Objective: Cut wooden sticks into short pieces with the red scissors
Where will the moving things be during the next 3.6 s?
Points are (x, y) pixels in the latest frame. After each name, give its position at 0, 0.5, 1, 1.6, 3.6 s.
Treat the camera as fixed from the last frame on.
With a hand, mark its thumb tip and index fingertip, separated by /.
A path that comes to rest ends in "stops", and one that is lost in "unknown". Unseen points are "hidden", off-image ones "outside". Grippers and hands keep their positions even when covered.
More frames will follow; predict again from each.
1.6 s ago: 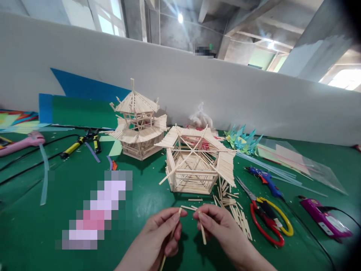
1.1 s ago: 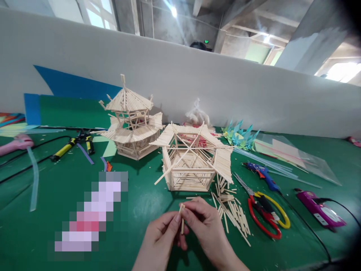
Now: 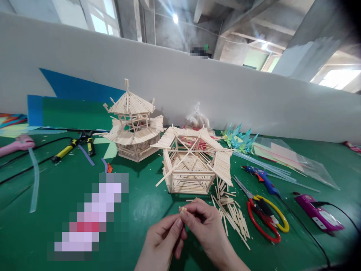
long wooden stick: (177, 230) (178, 228) (178, 240) (178, 237) (172, 214)
short wooden stick piece: (183, 211) (183, 210) (186, 215) (186, 213) (189, 222)
left hand: (187, 219)/(191, 229) (186, 217)/(190, 229) (186, 216)/(190, 223) (187, 218)/(190, 225) (174, 219)/(177, 216)
right hand: (182, 214)/(179, 218) (182, 211)/(179, 217) (185, 199)/(187, 207) (186, 198)/(188, 206) (269, 209)/(268, 202)

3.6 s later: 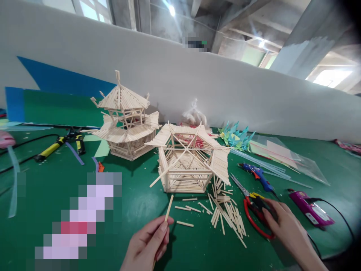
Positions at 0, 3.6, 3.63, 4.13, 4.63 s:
red and yellow handled scissors: (255, 205) hidden hidden hidden (201, 244)
long wooden stick: (167, 215) (181, 227) (180, 226) (183, 232) (181, 228)
left hand: (169, 221)/(172, 217) (180, 234)/(185, 253) stops

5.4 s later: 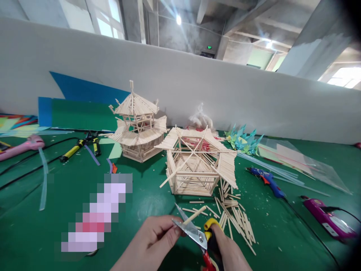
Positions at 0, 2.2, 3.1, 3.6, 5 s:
red and yellow handled scissors: (206, 244) hidden (272, 222) stops
long wooden stick: (188, 221) (191, 218) (188, 212) (186, 207) (194, 209)
short wooden stick piece: hidden hidden hidden (223, 201) (200, 194)
left hand: (183, 227)/(191, 235) (191, 220)/(196, 230) unknown

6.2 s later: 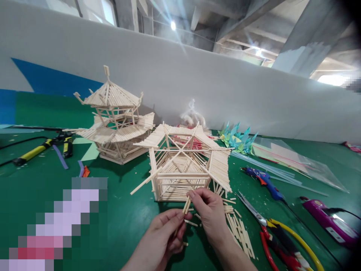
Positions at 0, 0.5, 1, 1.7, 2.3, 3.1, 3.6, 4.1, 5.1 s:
red and yellow handled scissors: (274, 234) (274, 234) (274, 234) (274, 234) (273, 236) (307, 251) (270, 257) (227, 265) (218, 254)
long wooden stick: (184, 211) (184, 209) (184, 209) (172, 198) (173, 197) (188, 211) (187, 212) (187, 213) (192, 223)
short wooden stick piece: (188, 205) (187, 204) (187, 204) (178, 224) (178, 224) hidden hidden hidden hidden
left hand: (186, 210)/(193, 219) (187, 212)/(192, 221) (186, 212)/(189, 218) (173, 208)/(177, 202) (176, 208)/(179, 199) (187, 217)/(192, 231) (186, 218)/(190, 234) (187, 220)/(191, 229) (190, 230)/(201, 237)
right hand: (191, 192)/(191, 203) (190, 193)/(189, 203) (190, 192)/(190, 203) (179, 264)/(186, 262) (264, 231)/(260, 219) (310, 250)/(301, 239) unknown

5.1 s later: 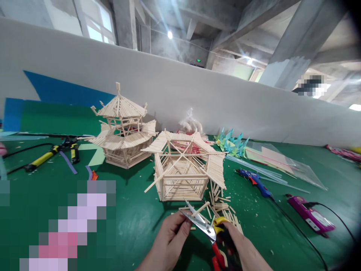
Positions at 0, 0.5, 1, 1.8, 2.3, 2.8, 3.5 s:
left hand: (194, 219)/(203, 224) (192, 224)/(199, 237) (193, 224)/(201, 230) (197, 223)/(200, 237) (199, 222)/(204, 231) (196, 220)/(200, 228) (196, 219)/(195, 227)
right hand: (213, 227)/(210, 233) (220, 266)/(213, 233) (216, 252)/(212, 236) (214, 250)/(210, 234) (214, 254)/(209, 231) (216, 251)/(212, 239) (220, 260)/(212, 233)

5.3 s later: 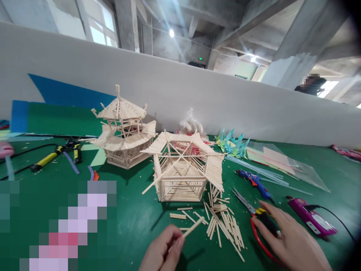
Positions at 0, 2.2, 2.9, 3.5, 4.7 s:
short wooden stick piece: hidden hidden (179, 230) (180, 218) (181, 220)

